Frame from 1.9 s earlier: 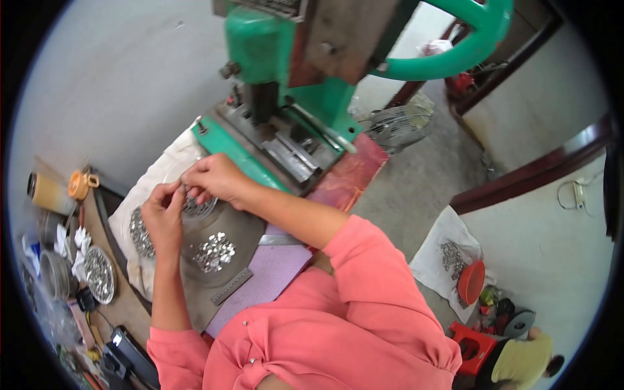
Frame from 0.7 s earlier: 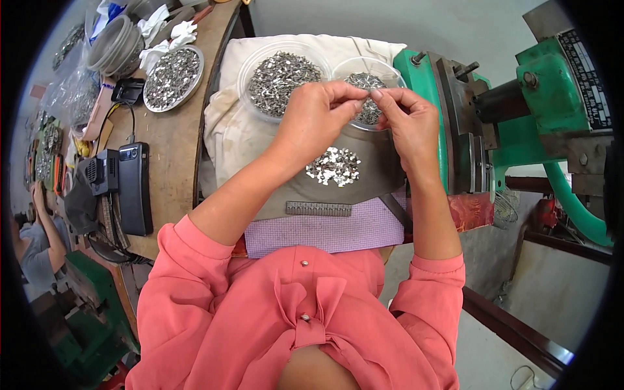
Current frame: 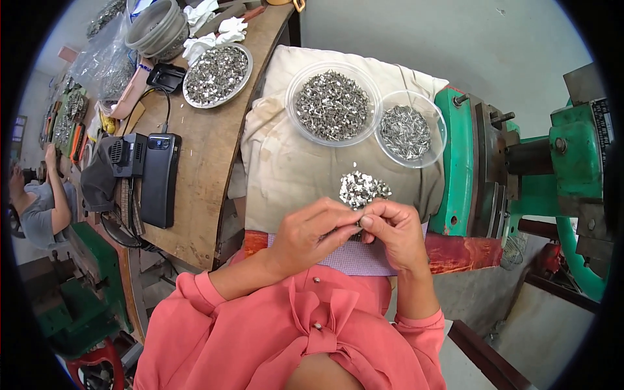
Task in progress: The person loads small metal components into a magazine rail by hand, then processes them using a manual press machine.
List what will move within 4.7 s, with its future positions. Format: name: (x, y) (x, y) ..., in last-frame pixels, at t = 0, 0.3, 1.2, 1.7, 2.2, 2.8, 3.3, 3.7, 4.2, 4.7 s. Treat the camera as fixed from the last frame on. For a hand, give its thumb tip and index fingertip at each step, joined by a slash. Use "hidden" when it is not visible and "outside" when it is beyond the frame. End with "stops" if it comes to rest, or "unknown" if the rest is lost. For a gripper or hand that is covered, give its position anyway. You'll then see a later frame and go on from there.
slotted metal magazine rail: (341, 231) (341, 231) (341, 231) (334, 232) (337, 238) (337, 237) (333, 237) (327, 239) stops
bunch of small metal pins: (360, 222) (360, 228) (353, 214) (335, 217) (338, 218) (347, 217) (320, 229) (316, 229) stops
left hand: (351, 229)/(358, 213) (352, 236)/(354, 232) (326, 242)/(322, 230) (322, 242)/(328, 226) (316, 247)/(319, 230) (302, 246)/(301, 221) (308, 248)/(308, 231) stops
right hand: (360, 219)/(355, 219) (362, 225)/(358, 228) (356, 215)/(360, 212) (341, 219)/(344, 216) (344, 221)/(346, 215) (351, 220)/(353, 216) (325, 232)/(328, 226) stops

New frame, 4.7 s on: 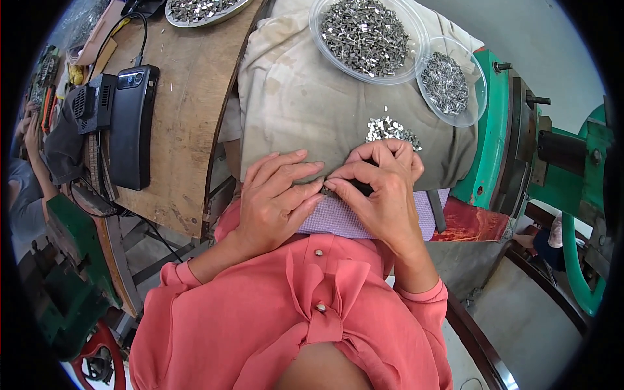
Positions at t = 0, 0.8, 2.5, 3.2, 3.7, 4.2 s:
slotted metal magazine rail: (339, 194) (344, 193) (352, 192) stops
bunch of small metal pins: (326, 183) (340, 186) (358, 189) (359, 188) (368, 189) (362, 191)
right hand: (334, 188)/(340, 179) (345, 192)/(353, 183) (363, 194)/(369, 186) (364, 194)/(374, 184) stops

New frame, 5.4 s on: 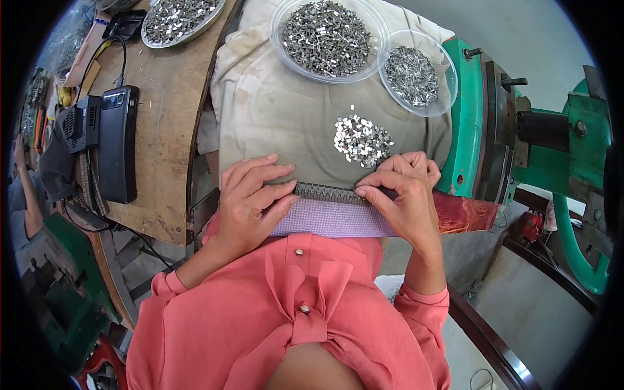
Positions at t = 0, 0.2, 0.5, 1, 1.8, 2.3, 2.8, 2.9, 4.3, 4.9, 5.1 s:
slotted metal magazine rail: (332, 194) (333, 195) (332, 195) (321, 203) (313, 211) (315, 215) (315, 215) (315, 215) (330, 193) stops
left hand: (289, 200)/(291, 187) (289, 200)/(291, 187) (290, 201)/(290, 187) (280, 211)/(277, 195) (272, 220)/(270, 205) (272, 225)/(270, 214) (274, 227)/(272, 216) (275, 227)/(273, 216) (286, 202)/(286, 185) (289, 207)/(289, 184) (290, 205)/(288, 183)
right hand: (359, 195)/(365, 188) (362, 195)/(367, 189) (370, 196)/(373, 189) (364, 211)/(363, 202) (356, 200)/(360, 196) (359, 203)/(362, 196) (376, 200)/(381, 195) (382, 196)/(389, 191) (402, 156)/(401, 151) (367, 194)/(370, 187) (363, 197)/(367, 186)

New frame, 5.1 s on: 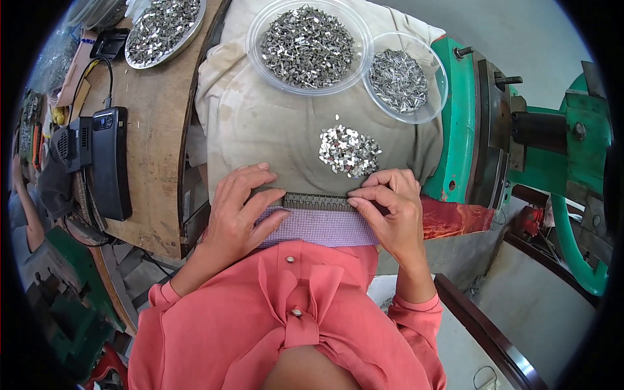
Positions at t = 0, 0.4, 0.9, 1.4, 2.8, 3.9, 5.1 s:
right hand: (353, 205)/(357, 194) (362, 195)/(368, 188) (361, 183)/(365, 176) (361, 184)/(365, 181) (353, 197)/(352, 192) (356, 203)/(357, 195) (407, 232)/(419, 218)

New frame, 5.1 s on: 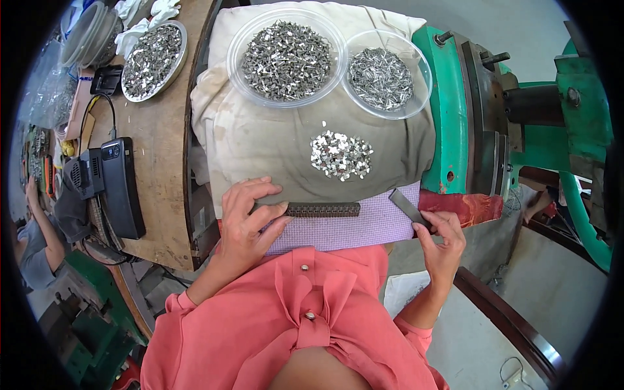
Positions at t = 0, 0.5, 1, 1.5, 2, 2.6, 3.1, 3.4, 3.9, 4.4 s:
slotted metal magazine rail: (323, 210) (324, 210) (325, 209) (325, 209) (324, 206) (323, 208) (319, 203) (322, 203) (321, 220) (333, 224)
flat steel bar: (410, 211) (414, 208) (396, 198) (390, 197) (380, 186) (341, 202) (322, 210) (327, 210) (325, 216) (338, 221)
left hand: (284, 223)/(279, 210) (287, 222)/(284, 210) (290, 223)/(285, 208) (287, 220)/(284, 209) (286, 221)/(283, 208) (276, 211)/(267, 206) (288, 214)/(276, 211) (289, 214)/(277, 211) (285, 230)/(289, 211) (294, 228)/(299, 214)
right hand: (414, 229)/(425, 212) (420, 226)/(427, 211) (406, 215)/(413, 202) (400, 215)/(409, 202) (392, 204)/(400, 190) (365, 212)/(370, 196) (345, 220)/(343, 202) (353, 218)/(358, 197) (350, 227)/(359, 217) (361, 228)/(373, 220)

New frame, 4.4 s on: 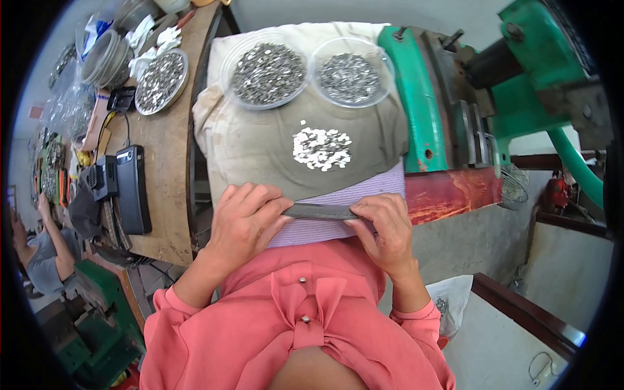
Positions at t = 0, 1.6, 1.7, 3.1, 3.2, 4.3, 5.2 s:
slotted metal magazine rail: (319, 214) (468, 161) (467, 158) (465, 136) (465, 136) (465, 136) hidden
flat steel bar: (323, 211) (468, 174) (468, 169) (464, 144) (464, 144) (464, 144) hidden
steel sliding die holder: (472, 135) (472, 135) (472, 135) (463, 137) (463, 137) (463, 135) (481, 102)
green press handwheel: (580, 174) (580, 174) (580, 174) (580, 174) (580, 174) hidden (598, 217)
left hand: (284, 222)/(285, 206) (446, 168)/(456, 158) (444, 165)/(455, 154) (433, 171)/(453, 113) (433, 172)/(451, 111) (444, 173)/(445, 108) (466, 121)/(467, 66)
right hand: (349, 220)/(357, 208) (450, 190)/(470, 183) (451, 185)/(470, 177) (475, 134)/(466, 140) (475, 134)/(466, 142) unknown

